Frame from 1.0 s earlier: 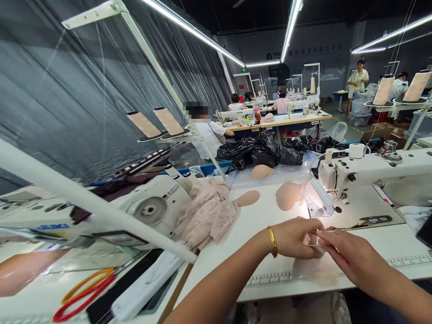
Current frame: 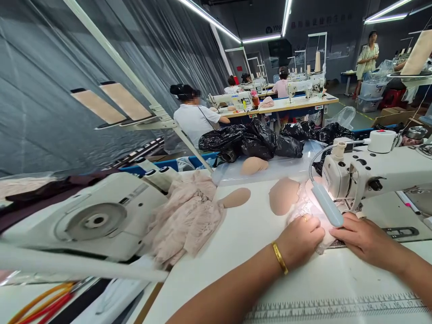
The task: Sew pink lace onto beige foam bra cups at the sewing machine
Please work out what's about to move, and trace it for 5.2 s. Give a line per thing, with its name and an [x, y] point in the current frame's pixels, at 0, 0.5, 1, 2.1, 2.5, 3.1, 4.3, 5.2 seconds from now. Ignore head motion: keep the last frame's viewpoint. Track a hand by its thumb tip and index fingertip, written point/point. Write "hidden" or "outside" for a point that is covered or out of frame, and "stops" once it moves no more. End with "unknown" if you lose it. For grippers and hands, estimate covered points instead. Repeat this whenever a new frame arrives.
pink lace piece: [307, 212] [308, 209] [307, 207] [321, 218] [323, 230] [303, 276] [311, 265] [350, 261]
beige foam bra cup: [327, 236] [328, 235] [328, 234] [329, 233] [326, 239] [314, 286] [328, 276] [338, 242]
left hand: [319, 237]/[315, 241] [324, 236]/[318, 239] [325, 235]/[321, 234] [322, 217]/[327, 214] [317, 236]/[324, 230] [291, 293]/[307, 278] [318, 265]/[319, 255] [330, 261]/[332, 264]
right hand: [343, 235]/[330, 237] [345, 235]/[332, 240] [345, 235]/[331, 238] [343, 228]/[337, 232] [330, 234]/[325, 223] [338, 312]/[334, 278] [344, 293]/[345, 242] [346, 225]/[332, 229]

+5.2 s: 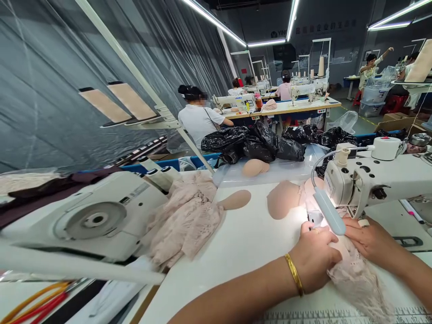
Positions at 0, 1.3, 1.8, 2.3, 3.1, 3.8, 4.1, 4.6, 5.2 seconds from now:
pink lace piece: [351, 270] [340, 257] [337, 247] [336, 249] [340, 237] [331, 236] stops
beige foam bra cup: [339, 249] [331, 239] [326, 233] [328, 232] [333, 239] stops
left hand: [331, 269]/[333, 273] [317, 254]/[322, 254] [319, 241]/[324, 236] unknown
right hand: [348, 232]/[333, 235] [353, 235]/[344, 246] [357, 229]/[342, 229] [357, 227]/[345, 225] [357, 231]/[348, 235] [346, 230]/[334, 225] [345, 229]/[332, 223] [349, 225]/[346, 225] [352, 227]/[347, 226]

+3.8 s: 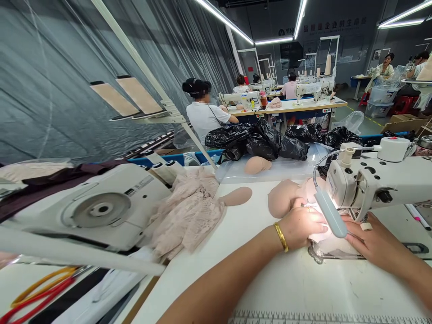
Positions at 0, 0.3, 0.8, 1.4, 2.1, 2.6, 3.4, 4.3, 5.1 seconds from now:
pink lace piece: [332, 238] [331, 239] [332, 237] [332, 236] [325, 226] [325, 224] [313, 204] [328, 237] [311, 221]
beige foam bra cup: [333, 244] [333, 245] [333, 243] [334, 243] [333, 240] [334, 241] [315, 206] [334, 243] [314, 229]
lace-covered bra cup: [307, 190] [307, 190] [307, 190] [307, 190] [307, 190] [307, 190] [305, 194] [303, 213] [295, 215]
left hand: [309, 235]/[325, 236] [311, 234]/[327, 235] [311, 232]/[323, 235] [313, 236]/[324, 235] [326, 247]/[321, 247] [327, 239]/[322, 239] [315, 175]/[310, 174] [322, 237]/[322, 239] [326, 226]/[325, 227]
right hand: [348, 233]/[335, 227] [347, 232]/[334, 225] [351, 228]/[348, 228] [354, 230]/[349, 229] [349, 246]/[339, 248] [348, 240]/[340, 243] [346, 232]/[335, 223] [346, 230]/[338, 228] [348, 232]/[340, 230]

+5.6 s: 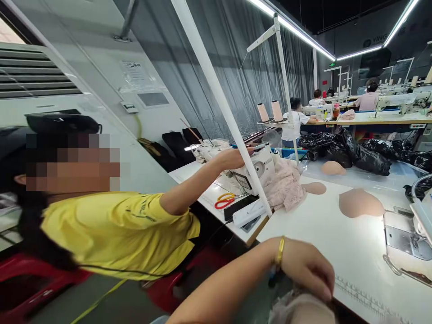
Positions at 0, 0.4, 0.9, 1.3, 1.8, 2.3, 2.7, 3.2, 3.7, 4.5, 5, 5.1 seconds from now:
pink lace piece: hidden [295, 188] [379, 288] [357, 266] [374, 269] [410, 262] [407, 254] [395, 283] [385, 277] [378, 274] [384, 269] [385, 268]
small pink lace piece: hidden hidden hidden hidden [380, 284] [360, 209] [355, 208] stops
black thread snips: outside outside outside outside [427, 276] outside outside stops
left hand: [329, 288]/[328, 285] [301, 192]/[305, 193] [387, 302]/[373, 295] [397, 267]/[398, 261] outside [358, 214]/[358, 197] [395, 229]/[394, 236] [383, 278]/[391, 275] [379, 244]/[378, 247] [391, 257]/[380, 251] [341, 196]/[348, 195] [342, 194]/[346, 194]

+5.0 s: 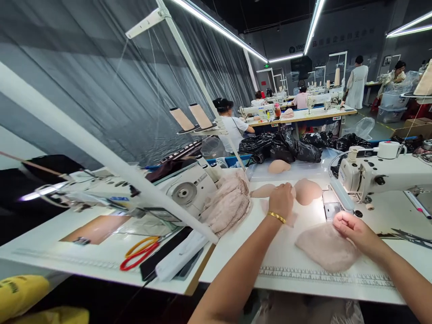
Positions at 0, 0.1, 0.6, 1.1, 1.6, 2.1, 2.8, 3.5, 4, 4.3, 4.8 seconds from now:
pink lace piece: [327, 247] [327, 246] [339, 254] [341, 263] [309, 210] [313, 218] [309, 221] [328, 215] [329, 215] [329, 213] [321, 226]
beige foam bra cup: [307, 191] [304, 191] [324, 238] [337, 249] [315, 215] [337, 225] [340, 221] [340, 223] [340, 223] [339, 224] [325, 233]
left hand: [288, 195]/[294, 192] [286, 193]/[291, 192] [316, 232]/[310, 233] [342, 257]/[341, 224] [297, 212]/[308, 211] [330, 229]/[329, 231] [338, 227]/[334, 229] [338, 220]/[336, 220] [335, 216]/[339, 215] [334, 213]/[335, 211] [338, 251]/[344, 254]
right hand: [334, 220]/[337, 231] [334, 221]/[336, 230] [338, 223]/[335, 228] [336, 246]/[339, 250] [335, 226]/[327, 226] [350, 227]/[338, 230] [357, 226]/[342, 225] [353, 221]/[346, 224] [355, 222]/[344, 222] [355, 222]/[347, 223] [338, 232]/[338, 219]

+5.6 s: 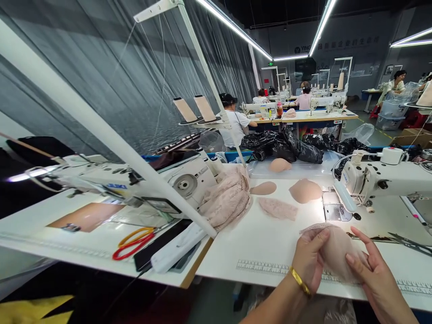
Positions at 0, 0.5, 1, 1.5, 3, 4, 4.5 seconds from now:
pink lace piece: [331, 246] [332, 243] [344, 257] [351, 258] [345, 245] [344, 233] [346, 222]
beige foam bra cup: [340, 253] [342, 249] [341, 246] [343, 238] [342, 230] [338, 221] [340, 225]
left hand: [330, 230]/[332, 229] [333, 227]/[335, 225] [356, 296]/[358, 287] [332, 245]/[338, 249] [321, 228]/[326, 231] [322, 223]/[335, 223] [340, 242]/[334, 223]
right hand: [350, 253]/[351, 228] [351, 250]/[355, 228] [356, 252]/[350, 230] [354, 224]/[344, 230] [356, 224]/[359, 237] [364, 217]/[354, 215] [358, 218]/[350, 222]

